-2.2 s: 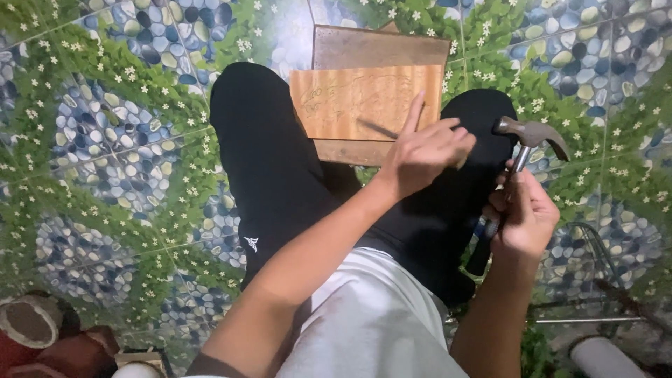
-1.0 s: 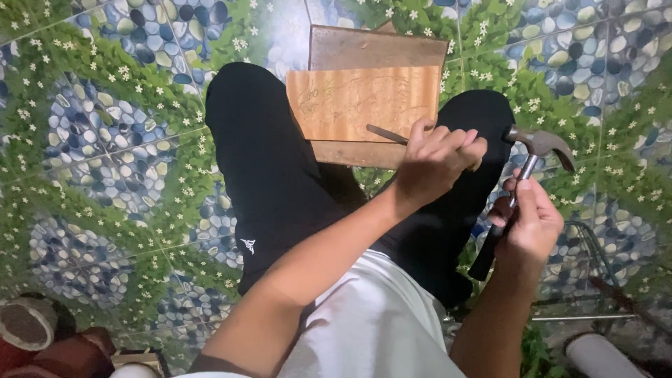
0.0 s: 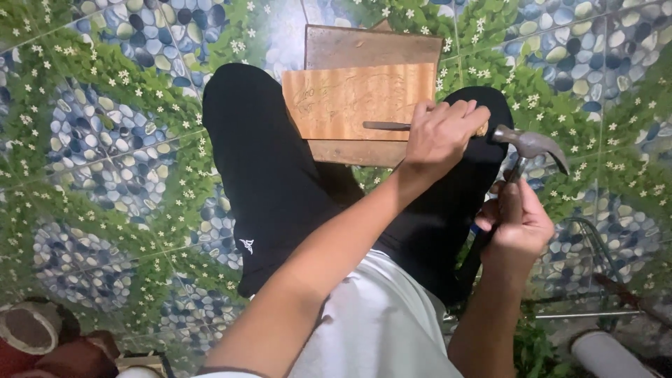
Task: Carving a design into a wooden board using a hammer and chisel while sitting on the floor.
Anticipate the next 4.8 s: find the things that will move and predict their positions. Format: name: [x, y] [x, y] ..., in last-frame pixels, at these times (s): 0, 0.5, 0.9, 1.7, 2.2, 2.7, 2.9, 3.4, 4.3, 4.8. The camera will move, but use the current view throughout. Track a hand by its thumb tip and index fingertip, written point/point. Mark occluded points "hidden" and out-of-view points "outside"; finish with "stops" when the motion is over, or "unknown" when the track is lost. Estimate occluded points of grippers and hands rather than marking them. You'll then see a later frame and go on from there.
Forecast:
claw hammer with black grip: [511, 184] [515, 180] [506, 175] [516, 168] [514, 168] [516, 170] [512, 170] [511, 171] [503, 170] [496, 171]
left hand: [465, 116]/[472, 128] [465, 113]/[471, 128] [464, 119]/[471, 119] [471, 118]/[472, 124] [467, 111]/[473, 119] [458, 110]/[471, 119] [456, 113]/[467, 119] [457, 111]/[468, 117] [456, 112]/[470, 118] [447, 111]/[462, 112]
right hand: [510, 184]/[496, 186] [515, 178]/[498, 178] [506, 172]/[492, 173] [516, 167]/[501, 165] [515, 164]/[496, 180] [516, 165]/[503, 164] [511, 167]/[499, 165] [511, 168]/[496, 171] [503, 169]/[494, 161] [497, 170]/[489, 163]

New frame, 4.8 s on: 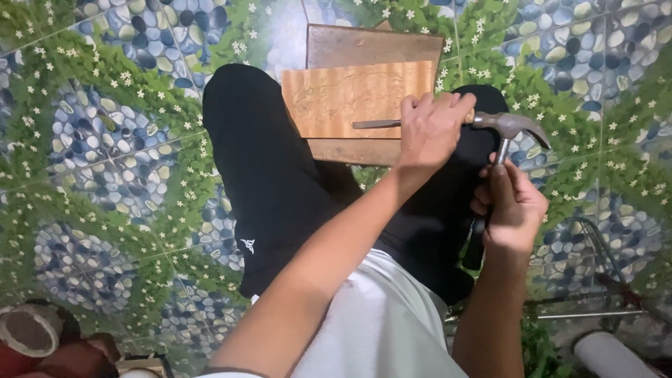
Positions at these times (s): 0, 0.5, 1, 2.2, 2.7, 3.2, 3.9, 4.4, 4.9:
claw hammer with black grip: [497, 168] [504, 171] [513, 173] [513, 170] [510, 170] [511, 169] [509, 167] stops
chisel with wooden handle: [414, 121] [432, 129] [425, 128] [424, 126] [421, 126] [423, 127] [422, 125] [420, 121] [418, 120]
left hand: [447, 109]/[462, 110] [484, 119]/[478, 128] [469, 102]/[470, 125] [464, 113]/[471, 124] [454, 115]/[467, 123] [460, 112]/[470, 121] [453, 121]/[473, 103] [468, 106]/[464, 97] [450, 112]/[461, 98]
right hand: [498, 167]/[490, 160] [508, 169]/[494, 169] [515, 173]/[500, 173] [511, 170]/[502, 164] [509, 168]/[500, 166] [510, 167]/[502, 163] [510, 167]/[501, 161] stops

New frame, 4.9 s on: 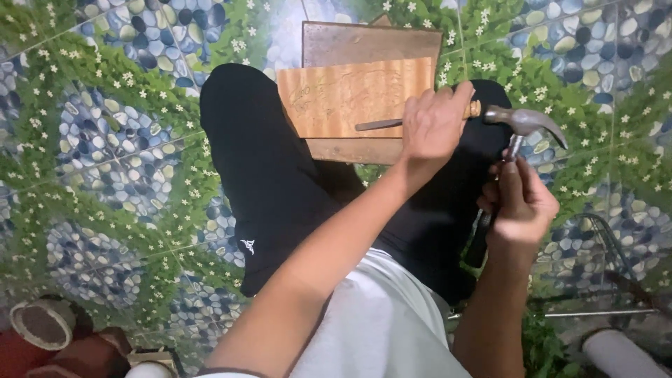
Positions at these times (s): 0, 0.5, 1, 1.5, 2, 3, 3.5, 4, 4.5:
left hand: [450, 110]/[462, 96] [447, 110]/[466, 105] [457, 112]/[472, 109] [459, 112]/[469, 109] [452, 115]/[467, 108] [466, 110]/[466, 104] [462, 114]/[458, 111] [474, 103]/[457, 114] [469, 108]/[460, 108]
right hand: [508, 164]/[500, 157] [509, 167]/[498, 164] [512, 169]/[499, 168] [511, 171]/[498, 170] [513, 173]/[503, 164] [510, 169]/[501, 162] [508, 167]/[499, 163] [511, 166]/[500, 167] [514, 166]/[499, 171]

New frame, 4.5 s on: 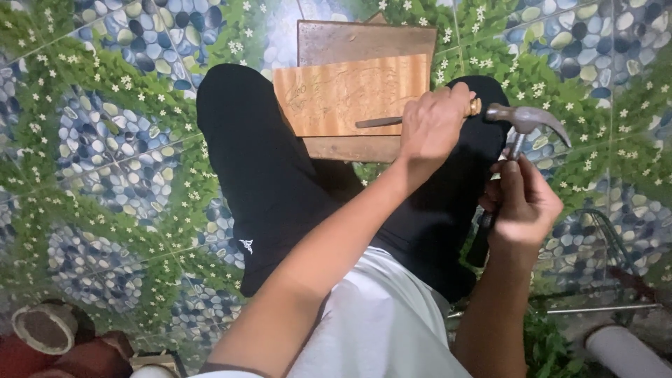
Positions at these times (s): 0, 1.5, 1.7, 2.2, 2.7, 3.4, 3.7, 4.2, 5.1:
claw hammer with black grip: [511, 161] [499, 161] [498, 160] [498, 160] [497, 160] [501, 159] [497, 159] [497, 159] [504, 159]
right hand: [511, 162]/[496, 167] [500, 163]/[492, 159] [500, 162]/[494, 157] [498, 161]/[489, 158] [498, 162]/[490, 159] [503, 162]/[494, 153] [498, 160]/[483, 170] [499, 163]/[489, 160] [503, 162]/[496, 156]

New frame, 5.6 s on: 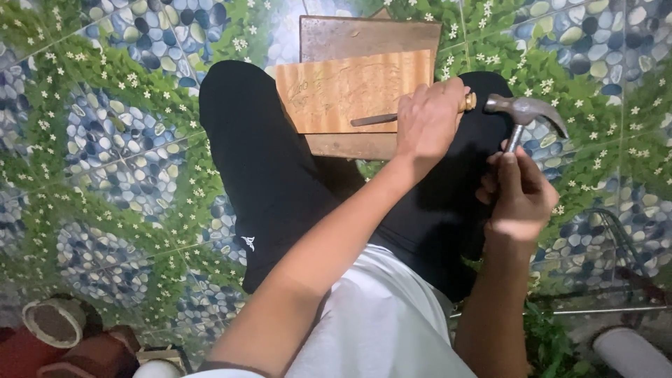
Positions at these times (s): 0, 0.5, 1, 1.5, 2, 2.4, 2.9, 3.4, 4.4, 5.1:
claw hammer with black grip: [510, 152] [508, 154] [506, 154] [512, 158] [509, 167] [505, 173] [522, 203] [504, 219] [502, 230] [500, 236]
chisel with wooden handle: [414, 113] [415, 113] [412, 114] [413, 114] [411, 117] [408, 122] [329, 122] [287, 125] [301, 115] [381, 132]
left hand: [461, 98]/[454, 103] [464, 96]/[454, 106] [469, 94]/[453, 103] [471, 99]/[454, 106] [467, 104]/[449, 113] [465, 107]/[441, 122] [290, 69]/[285, 113] [262, 92]/[257, 127] [303, 94]/[306, 127] [417, 125]/[386, 148]
right hand: [511, 156]/[504, 153] [507, 156]/[501, 149] [507, 154]/[494, 159] [511, 159]/[514, 151] [509, 164]/[514, 151] [502, 172]/[509, 159] [523, 207]/[508, 198] [504, 221]/[498, 211] [504, 236]/[503, 226] [501, 241]/[503, 226]

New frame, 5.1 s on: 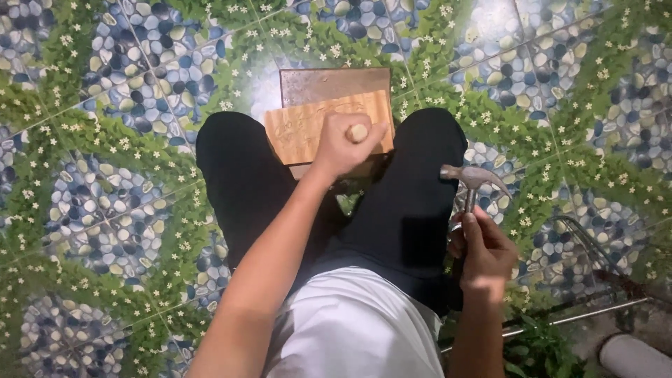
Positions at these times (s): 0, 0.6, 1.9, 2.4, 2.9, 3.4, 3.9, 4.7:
claw hammer with black grip: [468, 214] [474, 221] [468, 113] [431, 54] [406, 5] [409, 55] [412, 97] [449, 206]
chisel with wooden handle: [354, 134] [307, 119] [318, 113] [307, 83] [349, 35] outside [338, 124] [332, 175]
left hand: [382, 126]/[360, 147] [304, 86]/[310, 117] [331, 88]/[327, 121] [325, 54]/[320, 89] [377, 23]/[373, 35] outside/[348, 8] [357, 114]/[346, 131] [337, 160]/[338, 183]
right hand: [471, 218]/[469, 205] [475, 223]/[471, 212] [470, 109]/[465, 112] [423, 58]/[419, 46] [405, 2]/outside unknown

